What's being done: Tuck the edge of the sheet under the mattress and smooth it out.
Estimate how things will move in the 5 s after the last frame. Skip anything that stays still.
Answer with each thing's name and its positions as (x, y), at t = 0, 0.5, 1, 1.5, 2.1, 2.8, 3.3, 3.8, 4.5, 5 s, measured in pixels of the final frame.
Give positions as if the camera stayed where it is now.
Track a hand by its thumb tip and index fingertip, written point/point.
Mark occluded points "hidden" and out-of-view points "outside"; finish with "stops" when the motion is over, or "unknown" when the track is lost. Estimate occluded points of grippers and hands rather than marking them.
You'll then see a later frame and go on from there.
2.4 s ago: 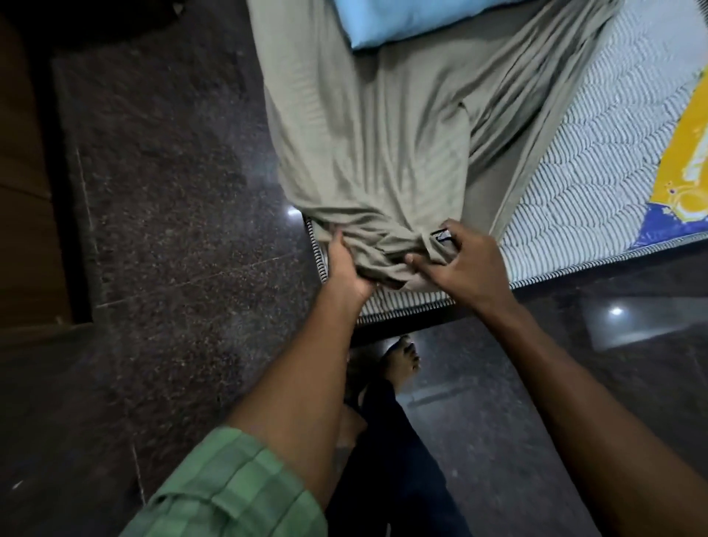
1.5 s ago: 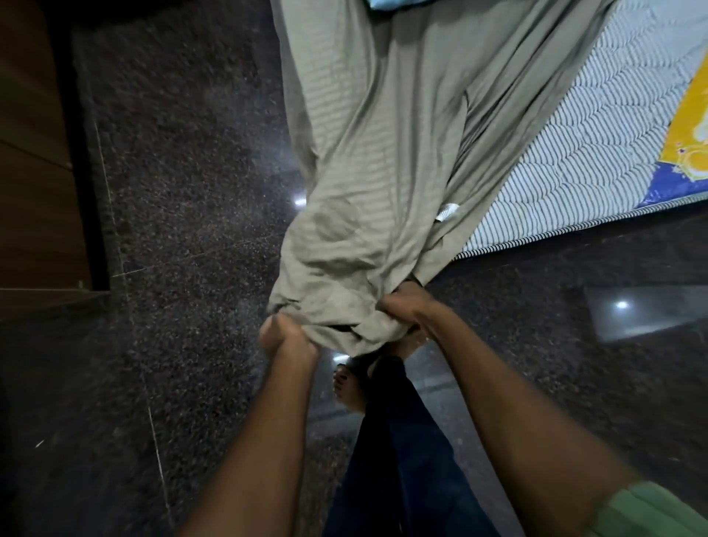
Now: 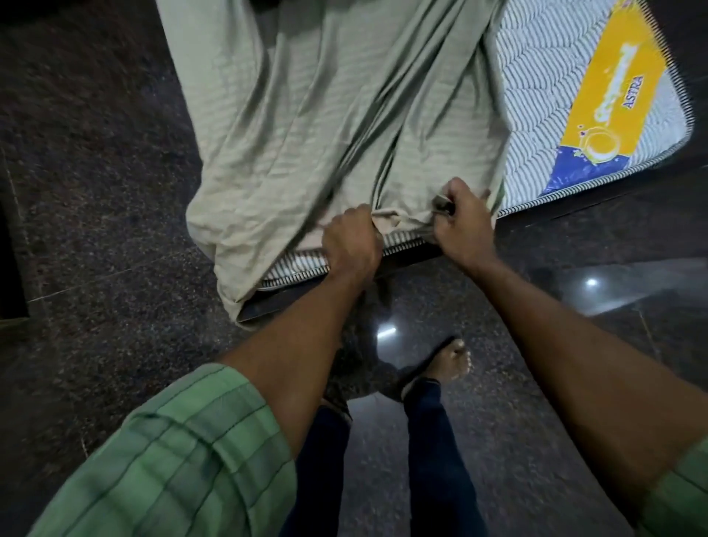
beige striped bed sheet: (337, 122) (380, 124) (400, 122) (420, 106) (463, 84) (540, 63) (564, 51) (559, 64) (532, 19) (515, 12)
left hand: (367, 228)/(368, 219) (482, 230)/(474, 223) (541, 193)/(532, 197) (610, 204)/(584, 203) (660, 191)/(628, 202) (675, 77)/(661, 87) (705, 73)/(692, 60) (696, 61)/(687, 41) (661, 11)/outside outside
right hand: (440, 215)/(442, 201) (557, 174)/(567, 170) (598, 183)/(589, 170) (671, 157)/(664, 152) (622, 127)/(628, 112) (670, 81)/(675, 99) outside (686, 28)/(672, 53) outside outside

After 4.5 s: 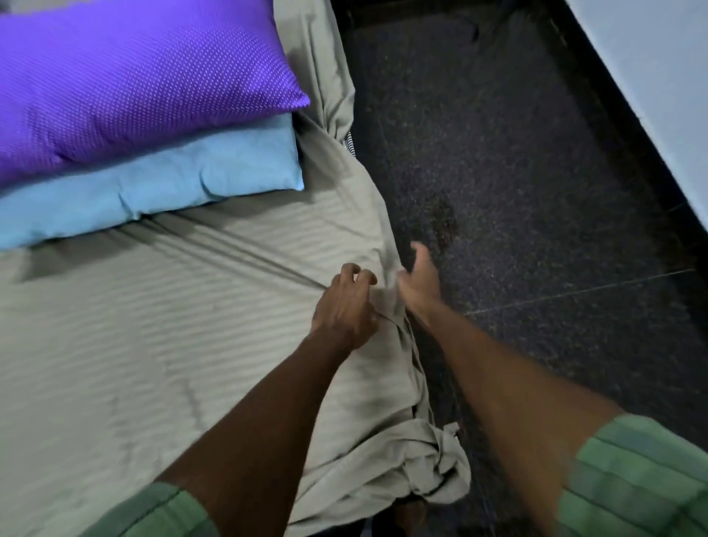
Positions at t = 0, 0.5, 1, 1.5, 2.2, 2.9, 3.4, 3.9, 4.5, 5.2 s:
beige striped bed sheet: (199, 321) (199, 304) (197, 264) (228, 252) (254, 265) (182, 363) (149, 404) (116, 436) (80, 418) (53, 420)
left hand: (369, 310)/(373, 279) (349, 265)/(350, 241) (345, 214)/(344, 194) (344, 154)/(334, 156) (364, 216)/(356, 207) (356, 493)/(349, 457) outside/(336, 499) outside outside outside
right hand: (403, 269)/(416, 245) (371, 262)/(383, 248) (331, 192)/(357, 160) (354, 131)/(345, 146) (410, 262)/(425, 260) (389, 478)/(383, 467) (385, 460)/(406, 459) outside (190, 496)/(191, 484) outside

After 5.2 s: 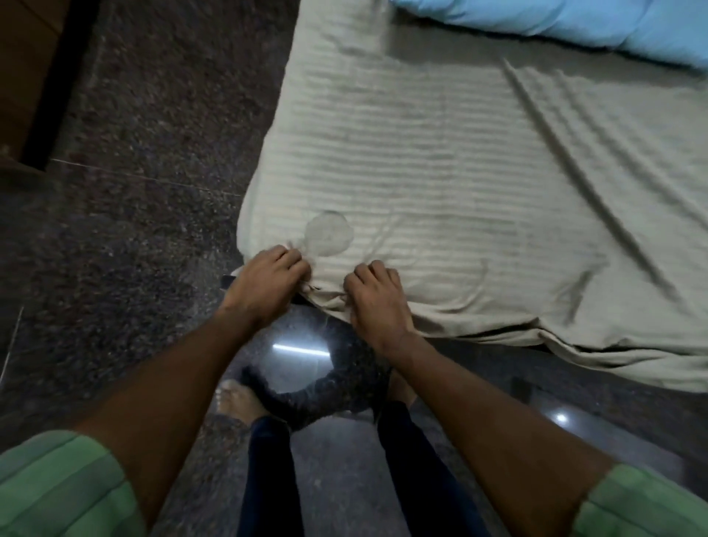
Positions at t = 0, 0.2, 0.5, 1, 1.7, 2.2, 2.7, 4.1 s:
beige striped bed sheet: (476, 194) (460, 185) (431, 148) outside outside outside outside outside
left hand: (295, 293)/(302, 277) (295, 315)/(301, 307) (217, 281)/(226, 264) outside outside outside outside outside
right hand: (352, 306)/(352, 295) (352, 320)/(352, 309) (262, 287)/(285, 273) outside/(78, 20) outside outside outside outside

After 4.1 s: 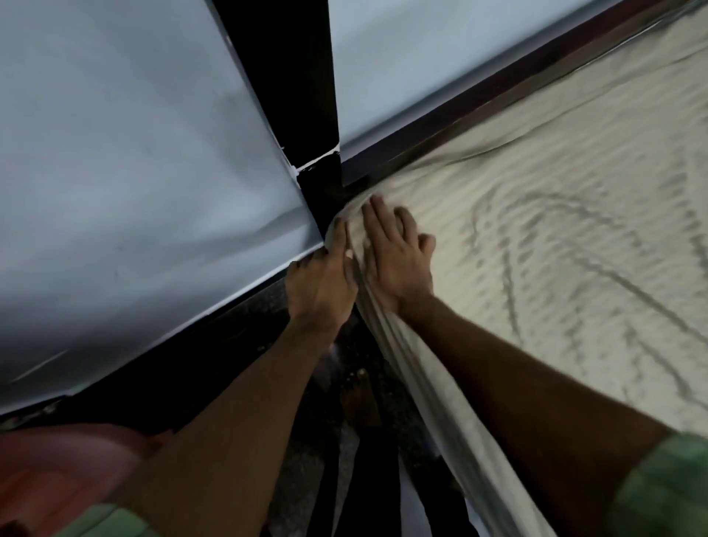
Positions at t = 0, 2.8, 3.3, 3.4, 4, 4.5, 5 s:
beige striped bed sheet: (564, 244) hidden (563, 406) (563, 406) (563, 406) (563, 406) outside

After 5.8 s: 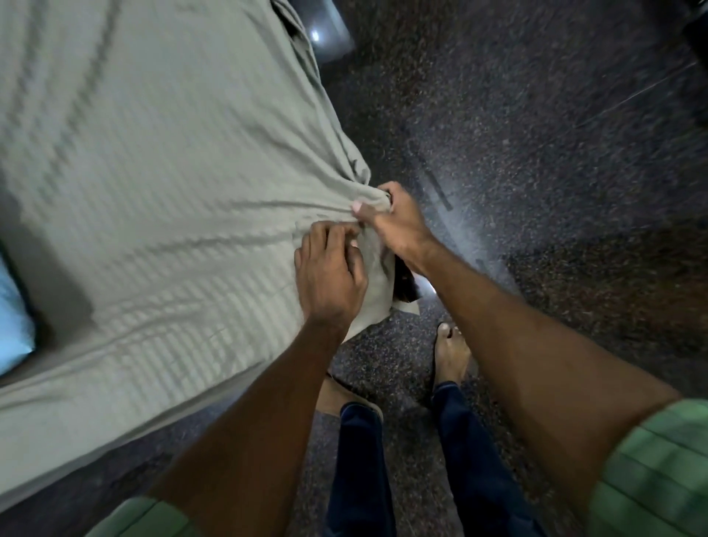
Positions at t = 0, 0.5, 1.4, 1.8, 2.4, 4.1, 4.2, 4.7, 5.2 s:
beige striped bed sheet: (177, 210) (187, 207) (190, 209) (210, 187) (229, 189) (230, 254) (228, 252) (237, 254) (242, 258)
left hand: (349, 249)/(349, 237) (357, 239)/(359, 212) (357, 263)/(374, 252) (384, 271)/(375, 259) (378, 297)/(386, 282) (322, 354)/(338, 351) (330, 358)/(341, 353) (324, 331)/(333, 321) (336, 327)/(337, 328)
right hand: (354, 199)/(370, 206) (377, 261)/(379, 260) (398, 317)/(391, 281) (382, 324)/(391, 294) (383, 327)/(391, 307) (382, 330)/(376, 323) (368, 334)/(374, 326) (373, 293)/(381, 292) (363, 299)/(365, 296)

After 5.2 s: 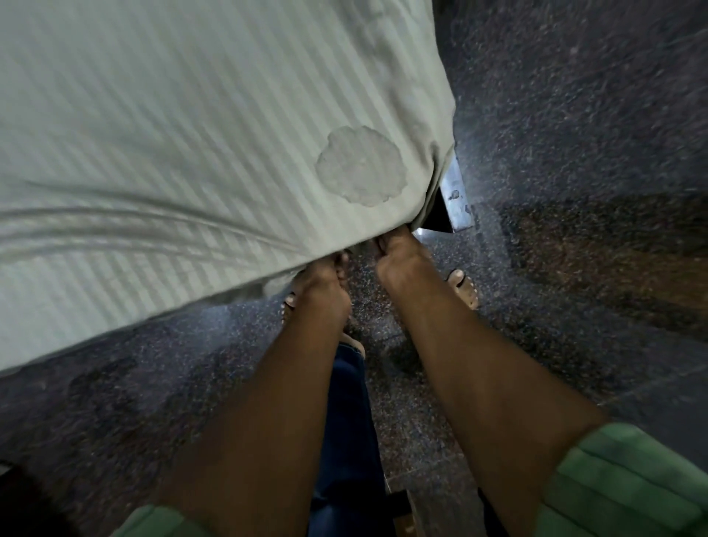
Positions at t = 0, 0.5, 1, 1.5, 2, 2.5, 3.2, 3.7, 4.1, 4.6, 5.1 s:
beige striped bed sheet: (216, 144) (209, 146) (201, 150) outside outside outside outside outside outside outside outside
left hand: (335, 252)/(339, 254) (304, 241)/(324, 224) (297, 267)/(318, 245) (390, 280)/(406, 270) outside unknown
right hand: (374, 223)/(376, 218) (413, 200)/(375, 184) (405, 247)/(380, 235) (430, 280)/(418, 273) outside unknown

